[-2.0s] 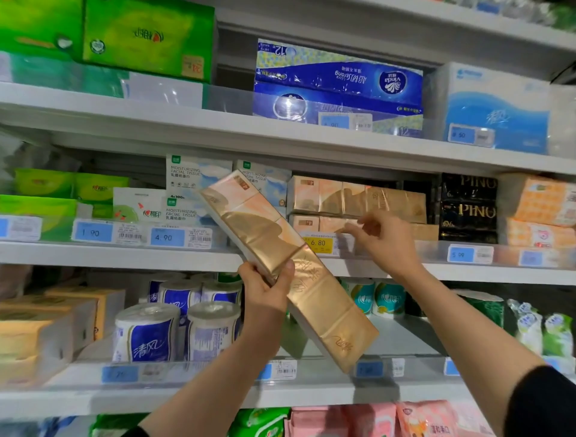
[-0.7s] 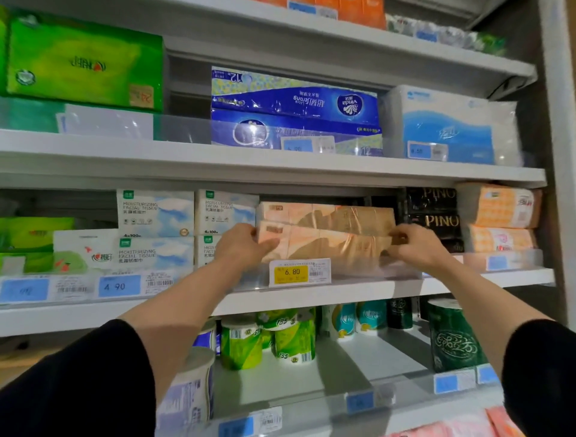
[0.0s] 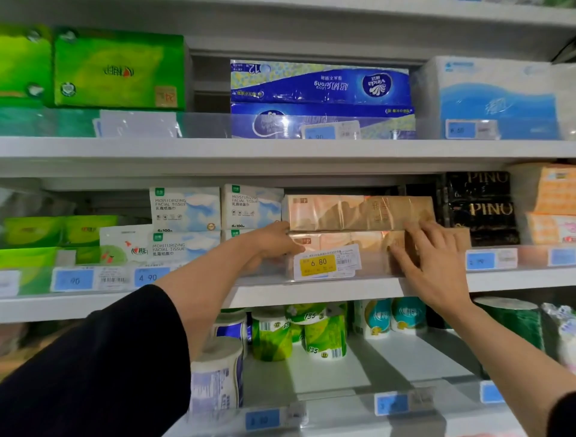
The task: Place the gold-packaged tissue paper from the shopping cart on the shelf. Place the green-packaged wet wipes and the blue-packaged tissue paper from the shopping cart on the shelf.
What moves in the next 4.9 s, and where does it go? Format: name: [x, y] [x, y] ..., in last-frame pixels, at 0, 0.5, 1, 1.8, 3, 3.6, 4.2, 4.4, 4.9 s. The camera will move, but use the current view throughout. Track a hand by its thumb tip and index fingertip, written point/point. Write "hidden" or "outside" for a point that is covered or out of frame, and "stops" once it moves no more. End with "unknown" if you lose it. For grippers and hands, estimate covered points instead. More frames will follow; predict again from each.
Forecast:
left hand: [304, 249]/[294, 228] [247, 242]/[252, 214] [248, 248]/[243, 184] [244, 248]/[246, 204] unknown
right hand: [395, 244]/[403, 228] [334, 259]/[336, 239] [238, 239]/[259, 245] [245, 255]/[260, 238] unknown

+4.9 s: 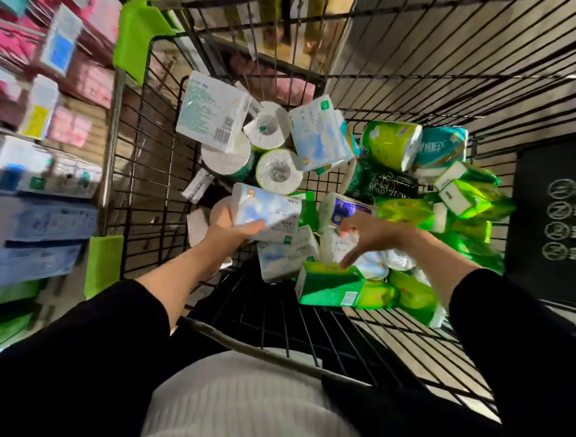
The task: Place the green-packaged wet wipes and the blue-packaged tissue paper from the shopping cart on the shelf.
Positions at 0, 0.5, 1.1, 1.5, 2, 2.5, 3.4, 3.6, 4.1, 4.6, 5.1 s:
light blue facial tissue pack: [266, 214] [250, 205] outside hidden hidden hidden hidden hidden hidden hidden hidden
green wet wipes pack: [329, 285] [323, 227] [18, 213] hidden hidden hidden hidden hidden hidden hidden hidden
left hand: [265, 222]/[247, 204] [253, 215]/[232, 198] outside unknown
right hand: [339, 266]/[338, 237] [324, 246]/[315, 221] [27, 241]/[32, 135] unknown

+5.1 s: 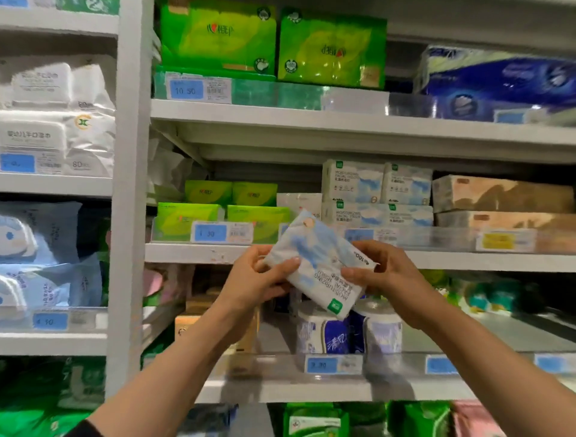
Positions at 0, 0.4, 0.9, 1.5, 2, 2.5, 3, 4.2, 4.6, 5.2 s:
light blue facial tissue pack: [320, 263] [427, 214] [386, 190] [375, 221] stops
left hand: [300, 267]/[286, 254] [375, 248]/[359, 214] [355, 255]/[340, 225] [353, 252]/[337, 221] [354, 256]/[339, 222] outside unknown
right hand: [343, 275]/[339, 253] [446, 233]/[442, 209] [403, 195]/[399, 172] [396, 215]/[386, 204] [404, 220]/[399, 200] outside unknown

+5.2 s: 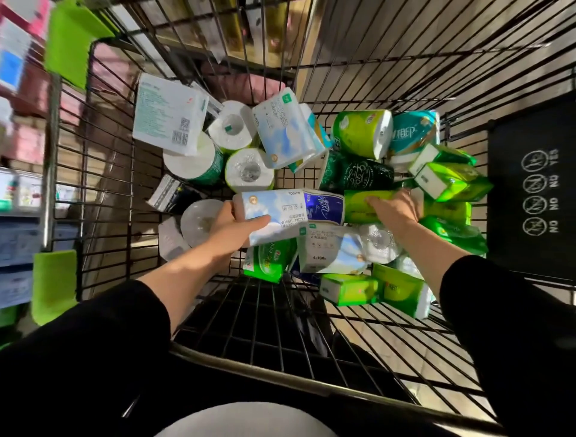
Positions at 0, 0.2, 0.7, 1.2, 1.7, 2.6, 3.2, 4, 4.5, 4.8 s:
light blue facial tissue pack: [272, 216] [267, 213] outside hidden hidden hidden hidden hidden hidden hidden
green wet wipes pack: [380, 206] [366, 191] outside hidden hidden hidden hidden hidden hidden hidden
left hand: [272, 219]/[253, 207] [266, 216]/[246, 205] outside unknown
right hand: [363, 198]/[392, 196] [363, 185]/[391, 168] outside unknown

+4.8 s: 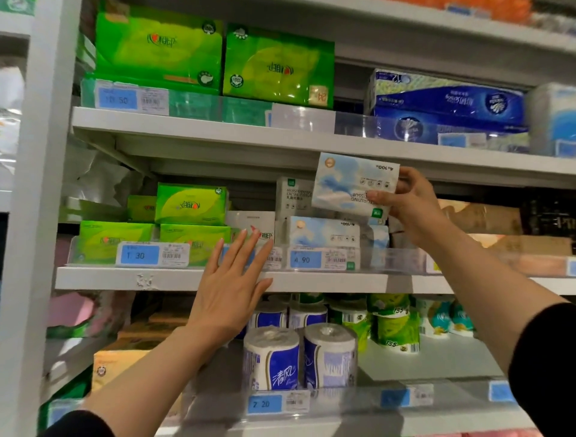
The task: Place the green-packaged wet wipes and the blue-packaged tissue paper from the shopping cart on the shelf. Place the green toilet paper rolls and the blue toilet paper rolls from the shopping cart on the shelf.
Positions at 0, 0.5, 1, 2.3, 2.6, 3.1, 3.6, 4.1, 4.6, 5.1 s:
light blue facial tissue pack: [355, 187] [344, 190] [324, 193] hidden hidden hidden hidden hidden hidden hidden
left hand: [269, 275]/[265, 240] [278, 273]/[275, 238] [259, 288]/[259, 250] unknown
right hand: [369, 196]/[384, 174] [358, 200]/[366, 182] [348, 196]/[363, 187] unknown

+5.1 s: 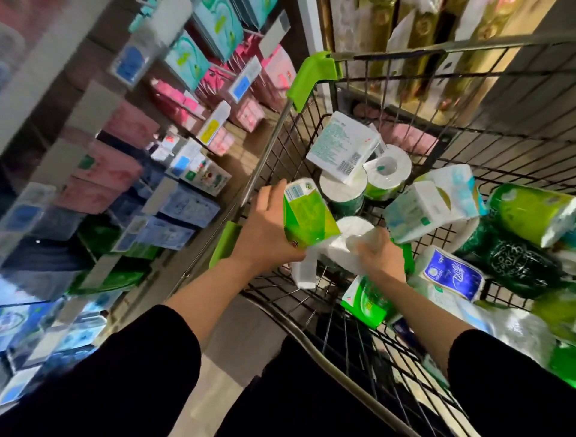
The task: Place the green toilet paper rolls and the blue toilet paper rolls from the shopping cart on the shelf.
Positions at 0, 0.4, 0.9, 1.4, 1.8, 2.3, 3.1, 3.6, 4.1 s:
green toilet paper roll: [309, 214] [271, 195] outside hidden hidden hidden outside outside hidden
teal-blue toilet paper roll: [352, 244] [368, 217] outside hidden hidden hidden hidden hidden hidden
left hand: [309, 252]/[279, 184] [279, 248]/[227, 142] unknown
right hand: [358, 243]/[372, 233] [388, 193]/[403, 177] unknown

